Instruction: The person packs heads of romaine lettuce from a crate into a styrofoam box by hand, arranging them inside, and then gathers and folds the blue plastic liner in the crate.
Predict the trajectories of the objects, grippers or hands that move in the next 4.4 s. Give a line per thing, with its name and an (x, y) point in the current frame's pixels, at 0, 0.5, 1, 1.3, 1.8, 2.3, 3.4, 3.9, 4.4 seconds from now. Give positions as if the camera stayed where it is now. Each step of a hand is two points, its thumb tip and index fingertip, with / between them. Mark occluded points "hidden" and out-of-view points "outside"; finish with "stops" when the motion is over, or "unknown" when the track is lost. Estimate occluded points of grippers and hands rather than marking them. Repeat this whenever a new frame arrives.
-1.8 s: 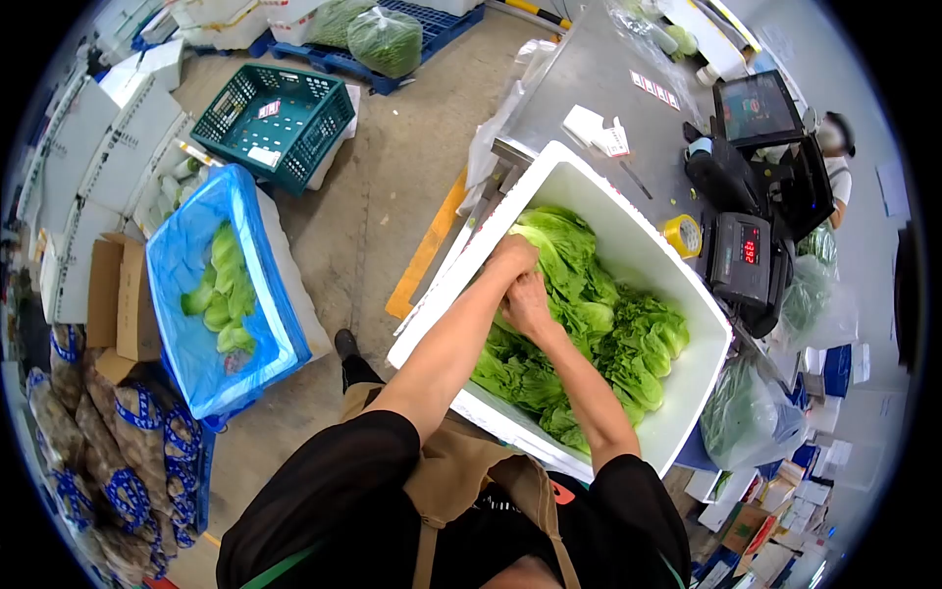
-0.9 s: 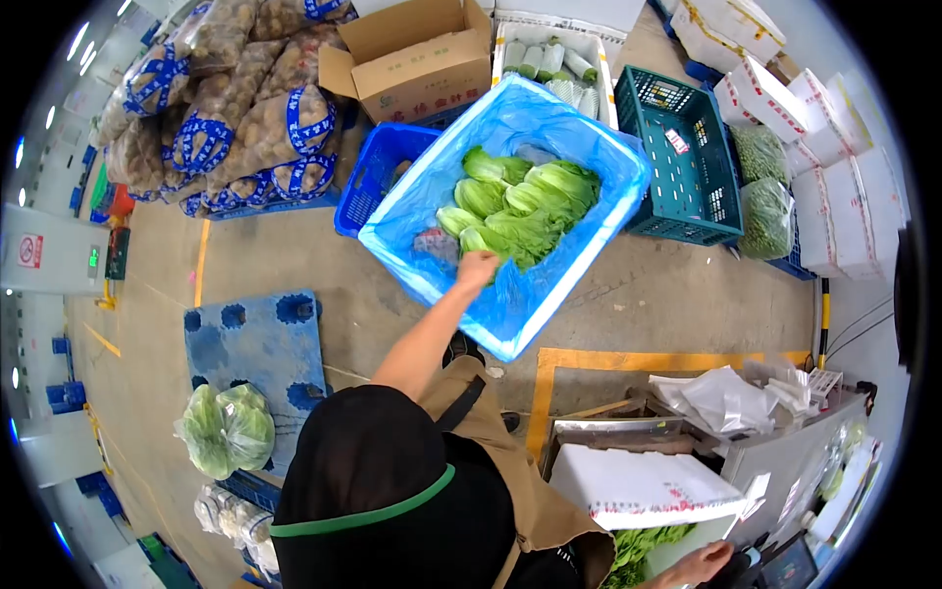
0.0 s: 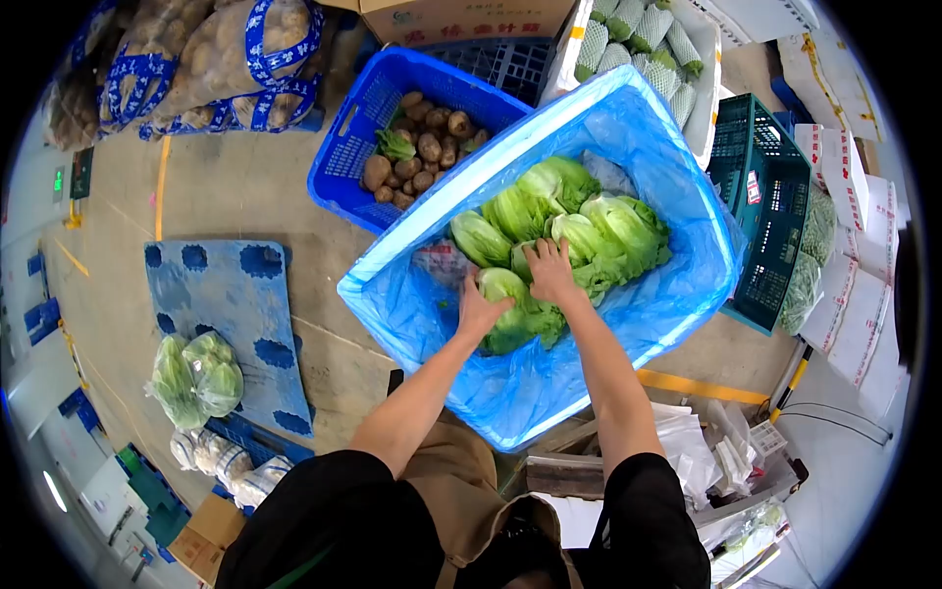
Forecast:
large romaine lettuce head: (511, 308) (513, 326) (521, 357) (528, 358) (561, 373) (607, 586) (534, 570) stops
romaine lettuce head: (548, 271) (556, 283) (565, 299) (664, 398) outside (554, 567) (565, 572) stops
left hand: (512, 299)/(474, 271) (512, 343)/(490, 306) (508, 383)/(526, 347) (504, 387)/(527, 360) (539, 426)/(538, 377) outside outside outside/(590, 584) (571, 331)/(560, 316)
right hand: (536, 284)/(529, 243) (528, 281)/(524, 248) (545, 306)/(556, 272) (665, 437)/(713, 413) outside (555, 569)/(576, 556) outside (550, 572)/(569, 567) outside/(666, 588)

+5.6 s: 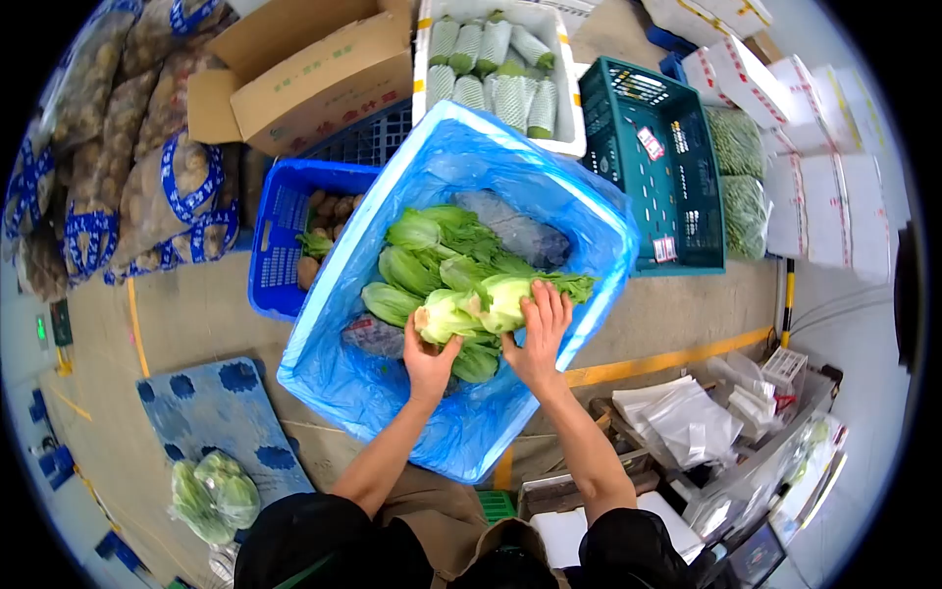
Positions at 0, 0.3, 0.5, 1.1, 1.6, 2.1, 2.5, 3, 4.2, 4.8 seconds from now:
romaine lettuce head: (449, 317) (591, 444) (676, 569) outside (597, 579) outside stops
romaine lettuce head: (523, 297) (710, 486) outside outside outside stops
romaine lettuce head: hidden hidden hidden hidden hidden hidden hidden (402, 311) (398, 335) outside
romaine lettuce head: hidden hidden hidden hidden hidden hidden hidden (444, 332) (443, 317) outside
left hand: (461, 337)/(425, 305) (599, 481)/(593, 409) outside/(689, 553) outside (612, 579)/(607, 570) outside outside (403, 321)/(391, 317) (408, 357)/(385, 342) outside
right hand: (511, 325)/(526, 299) (677, 505)/(712, 508) outside outside (623, 584)/(641, 579) (611, 577)/(627, 577) (616, 575)/(628, 573) (593, 489)/(607, 472) (431, 343)/(454, 319) outside

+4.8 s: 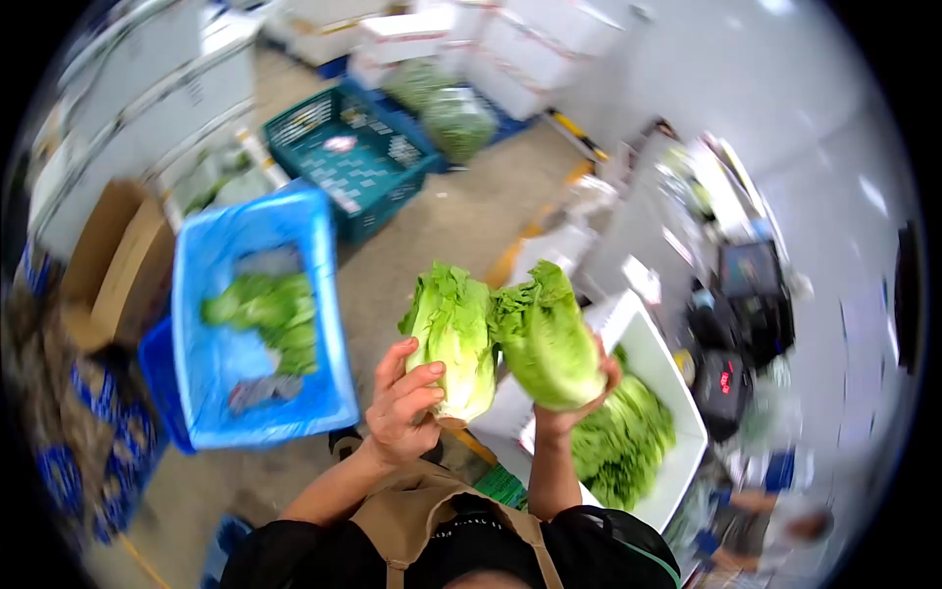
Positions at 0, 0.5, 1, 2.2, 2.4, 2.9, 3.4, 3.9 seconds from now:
romaine lettuce head: (449, 339) (613, 541) outside (612, 472) (605, 471) (608, 478) (625, 457) (625, 457)
romaine lettuce head: (548, 339) (608, 466) (556, 504) (692, 465) (639, 442) (622, 432) stops
left hand: (438, 399)/(439, 393) (611, 573)/(644, 554) outside (613, 443)/(605, 447) (603, 452)/(594, 457) (606, 455)/(597, 461) (641, 491)/(631, 475) (570, 465)/(597, 423)
right hand: (574, 382)/(599, 356) (666, 495)/(677, 459) (599, 553)/(612, 519) (700, 468)/(724, 450) (644, 442)/(656, 424) (612, 448)/(623, 416) (590, 484)/(617, 449) (596, 464)/(620, 438)

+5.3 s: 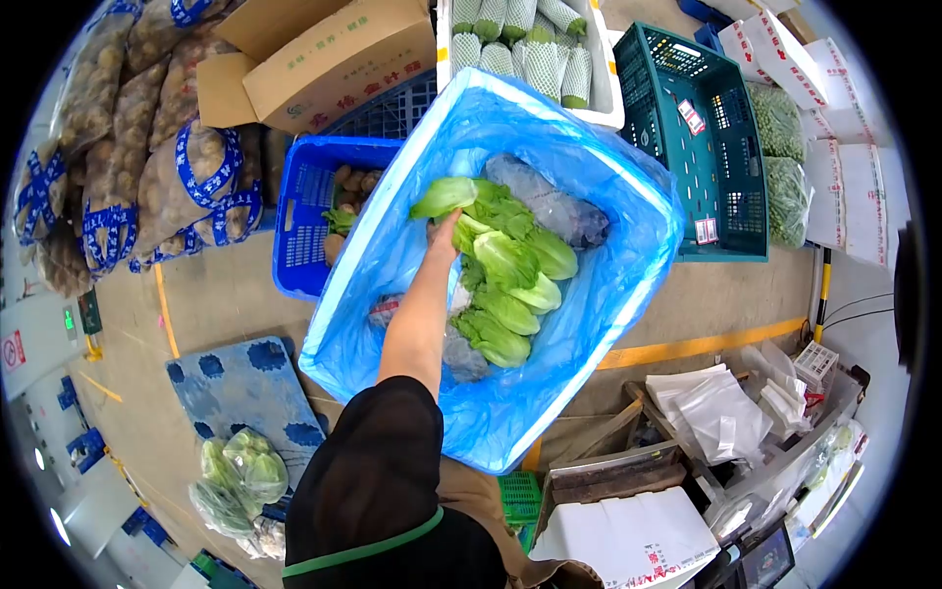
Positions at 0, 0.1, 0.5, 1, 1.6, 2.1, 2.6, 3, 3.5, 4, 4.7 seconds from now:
pale romaine lettuce head: (474, 236) (474, 236) (451, 260) (575, 538) outside outside outside outside outside outside outside

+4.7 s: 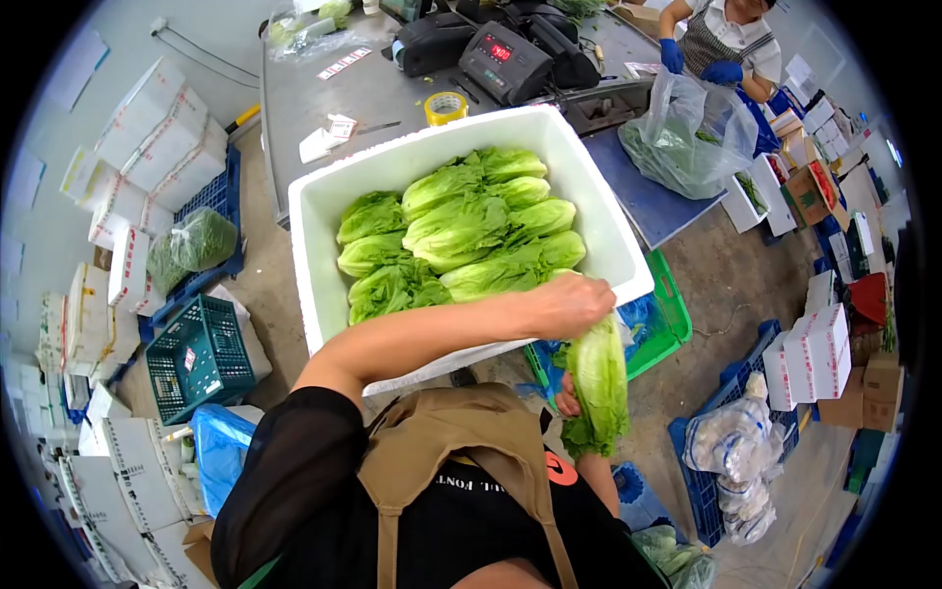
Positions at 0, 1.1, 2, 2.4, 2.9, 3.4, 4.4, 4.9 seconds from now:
pale romaine lettuce head: (595, 368) (502, 285) (489, 311) (498, 311) stops
leafy romaine lettuce head: (258, 495) (258, 495) (258, 495) (258, 495) (258, 495) (268, 489) (272, 509) (244, 537)
slender romaine lettuce head: hidden hidden hidden hidden (258, 457) (266, 448) (262, 463) (210, 478)
left hand: (599, 312)/(597, 304) (466, 293)/(486, 254) (336, 291)/(329, 255) (252, 432)/(252, 425) (273, 491)/(280, 493) (260, 490)/(280, 501) (282, 519)/(278, 508) (239, 538)/(235, 522)
right hand: (616, 376)/(579, 361) (519, 300)/(474, 266) (456, 324)/(433, 290) (460, 325)/(441, 300) (224, 403)/(216, 400) (267, 447)/(271, 437) (259, 459)/(258, 442) (197, 459)/(192, 448)

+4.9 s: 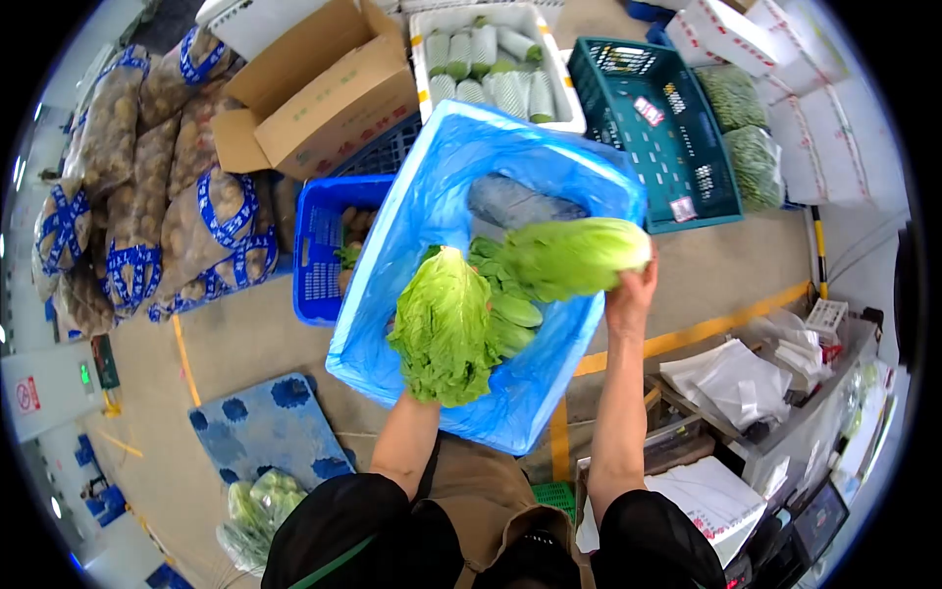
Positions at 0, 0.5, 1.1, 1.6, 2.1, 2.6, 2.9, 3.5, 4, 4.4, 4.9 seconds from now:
leafy romaine lettuce head: (445, 325) (696, 548) (706, 574) (703, 544) (694, 543) hidden hidden hidden hidden hidden hidden
slender romaine lettuce head: (574, 256) (752, 517) (723, 566) (729, 552) (720, 538) (711, 540) hidden hidden hidden hidden hidden
bunch of romaine lettuce heads: (508, 306) (508, 306) (508, 306) (508, 306) (508, 306) (508, 306) (508, 306) (508, 306) (493, 297) (477, 288) (579, 456)
left hand: (433, 288)/(466, 268) (714, 512)/(728, 483) (711, 557)/(710, 540) (712, 526)/(706, 506) (701, 522)/(699, 509) (683, 542)/(689, 527) (505, 352)/(502, 347) (516, 338)/(511, 352) (511, 330)/(510, 341) (501, 332)/(495, 332) (538, 367)/(537, 328)
right hand: (627, 267)/(638, 237) (789, 504)/(791, 467) (725, 557)/(742, 546) (726, 538)/(745, 533) (720, 522)/(733, 516) (728, 525)/(741, 519) (771, 524)/(784, 518) (519, 291)/(523, 234) (512, 298)/(514, 261) (505, 295)/(510, 248) (675, 502)/(705, 462)

